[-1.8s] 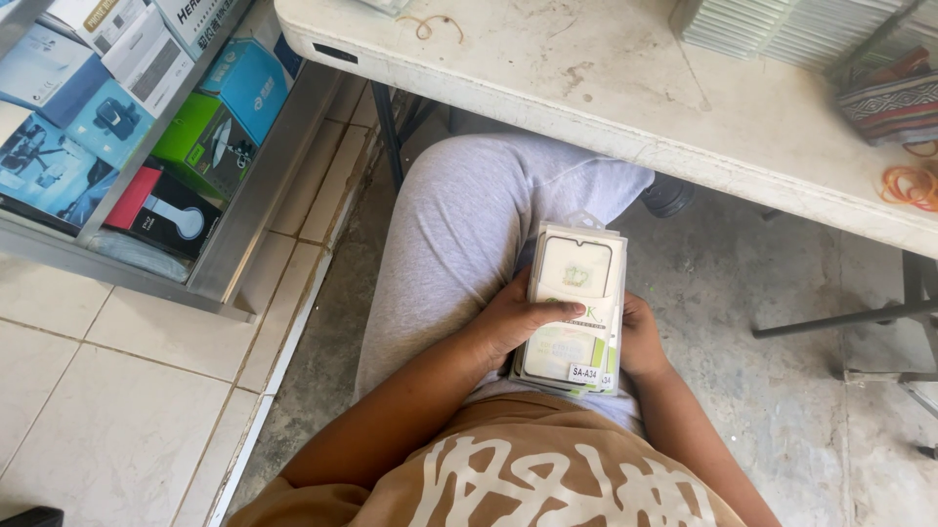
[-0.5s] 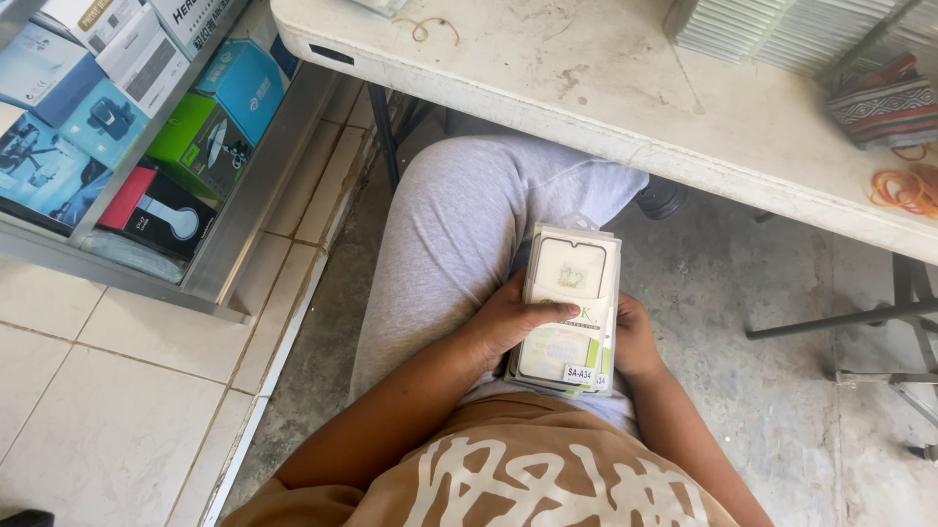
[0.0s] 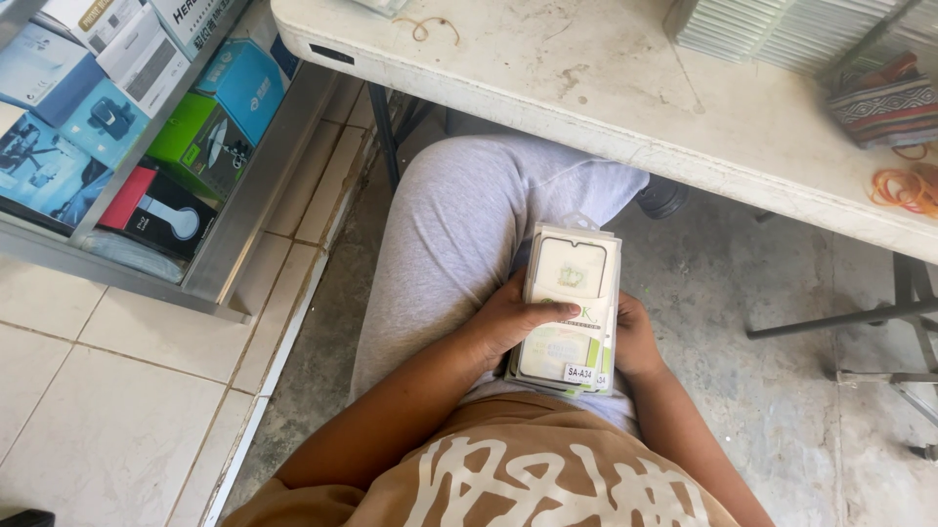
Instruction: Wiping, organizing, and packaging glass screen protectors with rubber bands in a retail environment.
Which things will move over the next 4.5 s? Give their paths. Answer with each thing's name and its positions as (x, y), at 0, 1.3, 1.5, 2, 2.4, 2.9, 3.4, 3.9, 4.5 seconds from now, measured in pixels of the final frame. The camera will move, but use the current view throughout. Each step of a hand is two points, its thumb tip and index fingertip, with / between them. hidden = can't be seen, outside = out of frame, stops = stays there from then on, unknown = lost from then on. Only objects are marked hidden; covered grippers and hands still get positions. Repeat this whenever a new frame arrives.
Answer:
left hand: (581, 318)/(564, 278) (580, 318)/(564, 278) (581, 318)/(563, 277) (581, 318)/(563, 278) (579, 318)/(562, 278) (579, 319)/(562, 278) (580, 320)/(564, 279) (582, 321)/(565, 277) (577, 340)/(569, 283)
right hand: (579, 318)/(580, 308) (579, 319)/(581, 309) (579, 318)/(581, 309) (579, 318)/(580, 308) (580, 318)/(582, 308) (580, 319)/(582, 309) (579, 319)/(581, 309) (577, 320)/(579, 308) (599, 316)/(590, 307)

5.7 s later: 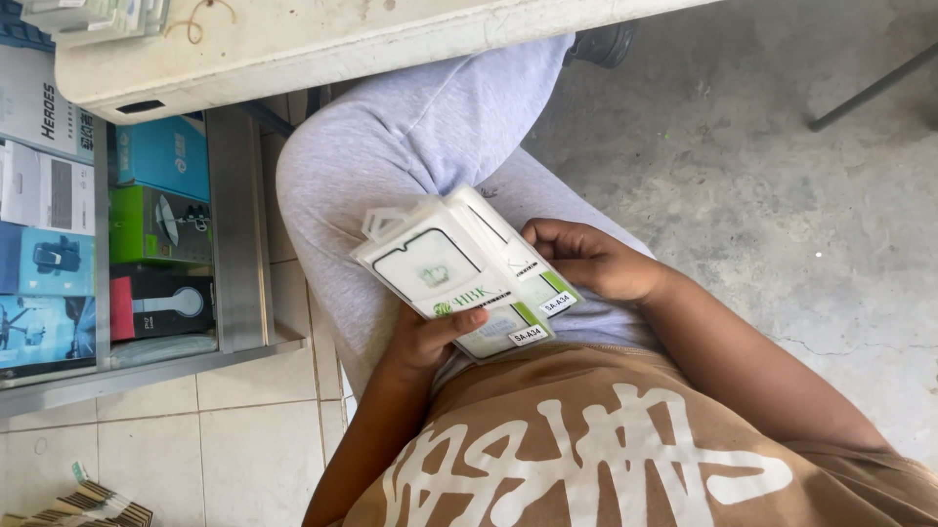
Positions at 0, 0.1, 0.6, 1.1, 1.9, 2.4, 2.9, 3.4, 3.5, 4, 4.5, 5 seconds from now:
stack of packaged screen protectors: (466, 275) (457, 275) (463, 271) (464, 273) (438, 266) (428, 264) (358, 244) (330, 234) (340, 235) (343, 221) (350, 203) (379, 208)
red rubber band: hidden hidden hidden hidden hidden hidden (485, 258) (446, 227) (459, 232) (461, 248) (467, 237) (467, 259)
left hand: (480, 320)/(482, 277) (472, 317)/(473, 268) (468, 313)/(468, 259) (472, 314)/(471, 260) (441, 312)/(440, 261) (453, 300)/(437, 241) (393, 279)/(357, 222) (375, 270)/(325, 222) (378, 272)/(330, 222) (403, 250)/(336, 205) (388, 225)/(360, 185) (426, 240)/(393, 204)
right hand: (539, 268)/(525, 263) (537, 270)/(526, 271) (536, 274)/(519, 267) (544, 272)/(523, 258) (585, 230)/(512, 275) (522, 306)/(500, 292) (543, 315)/(529, 293) (482, 367)/(463, 320) (500, 361)/(479, 310) (482, 360)/(454, 303) (485, 386)/(433, 315) (495, 410)/(438, 352)

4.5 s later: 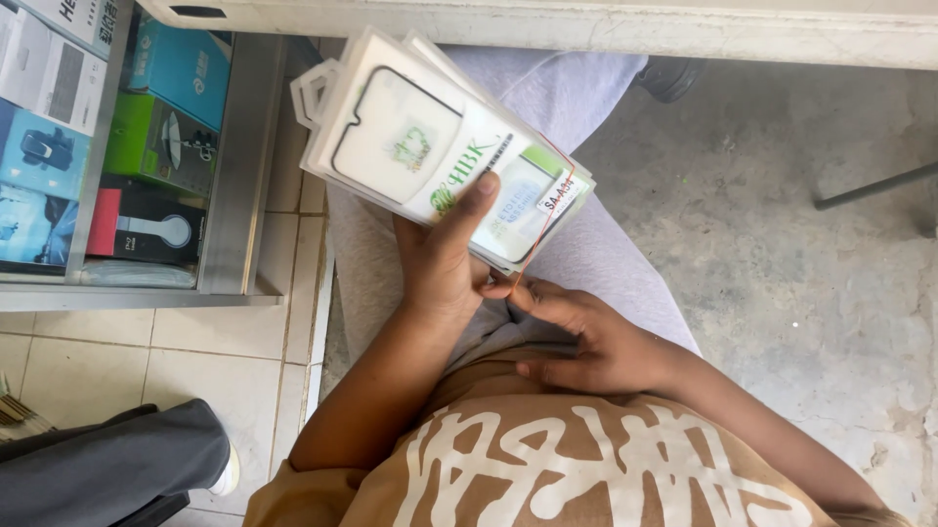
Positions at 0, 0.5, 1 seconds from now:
stack of packaged screen protectors: (447, 155) (475, 168) (516, 220)
red rubber band: (550, 222) (550, 244) hidden
left hand: (486, 188)/(457, 140) (513, 214)/(490, 168) (541, 277)/(534, 226)
right hand: (523, 375)/(500, 292) (528, 402)/(484, 331) (638, 230)/(595, 221)

